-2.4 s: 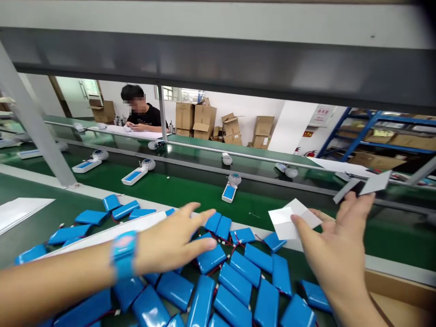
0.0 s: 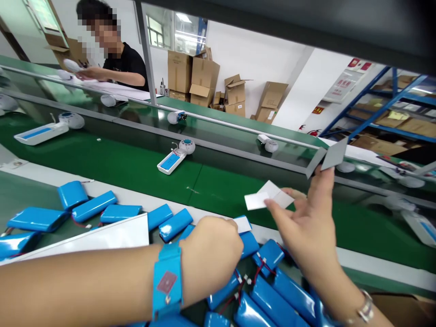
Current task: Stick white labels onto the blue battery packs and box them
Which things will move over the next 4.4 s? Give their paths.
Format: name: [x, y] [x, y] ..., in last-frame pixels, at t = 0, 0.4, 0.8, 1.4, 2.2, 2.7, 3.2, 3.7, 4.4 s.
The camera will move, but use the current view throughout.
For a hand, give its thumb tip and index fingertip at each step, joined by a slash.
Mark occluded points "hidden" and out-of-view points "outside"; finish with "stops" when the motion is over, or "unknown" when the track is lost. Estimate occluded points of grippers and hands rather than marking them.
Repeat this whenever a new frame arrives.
white adhesive label: [257, 201] [251, 247] [247, 248] hidden hidden hidden hidden hidden hidden
white adhesive label: [274, 194] [263, 233] [276, 242] [296, 254] [287, 260] [286, 264] stops
white adhesive label: hidden [278, 242] [289, 253] [308, 269] [309, 283] [340, 252] [316, 249] [309, 251] [309, 251]
small bunch of white labels: [315, 163] [302, 193] [295, 206] [345, 219] [356, 216] [428, 207] [355, 210] [328, 224] [357, 295]
pair of white labels: [334, 153] [322, 201] [314, 182] [387, 216] [375, 210] outside [362, 208] [335, 224] [413, 290]
left hand: [223, 251]/[223, 256] [238, 230]/[239, 227] [240, 246]/[234, 232] [266, 286]/[283, 278] [257, 286]/[280, 271] [253, 284]/[283, 271] [316, 322]/[320, 262] [275, 299]/[288, 264] [273, 309]/[276, 301]
right hand: [267, 202]/[325, 169] [265, 252]/[312, 208] [280, 234]/[304, 219] [313, 250]/[381, 224] [305, 256]/[361, 224] [342, 240]/[434, 216] [312, 244]/[342, 214] [305, 279]/[339, 236] outside/[410, 281]

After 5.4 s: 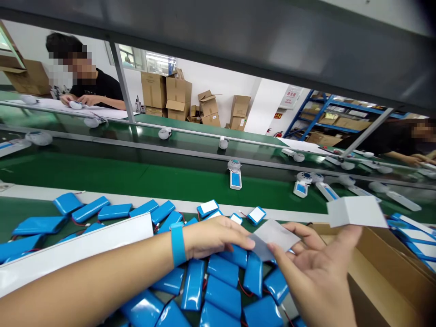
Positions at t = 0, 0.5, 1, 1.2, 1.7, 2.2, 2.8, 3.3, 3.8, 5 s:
small bunch of white labels: [274, 239] [265, 236] [273, 240] [266, 236] [302, 215] [271, 225] [311, 257] [303, 255] stops
pair of white labels: [356, 212] [341, 222] [319, 213] [312, 210] [356, 191] [296, 193] [386, 237] [356, 234] [426, 258] hidden
left hand: [259, 246]/[258, 250] [251, 242]/[254, 245] [249, 225]/[256, 220] [236, 218]/[247, 221] [237, 241]/[254, 241] [267, 274]/[277, 250] [286, 264]/[282, 251] [305, 287]/[299, 254] [302, 285]/[302, 259] unknown
right hand: [267, 240]/[343, 214] [289, 240]/[338, 231] [284, 243]/[326, 226] [272, 228]/[311, 217] [285, 221]/[341, 202] [277, 232]/[297, 198] [323, 252]/[377, 242] [312, 257]/[349, 243] [353, 301]/[427, 274] unknown

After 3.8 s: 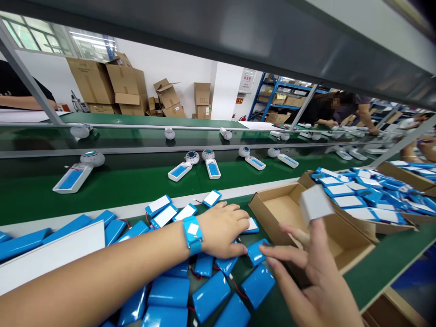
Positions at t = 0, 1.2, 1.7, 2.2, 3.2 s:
pair of white labels: [316, 203] hidden hidden outside [246, 256]

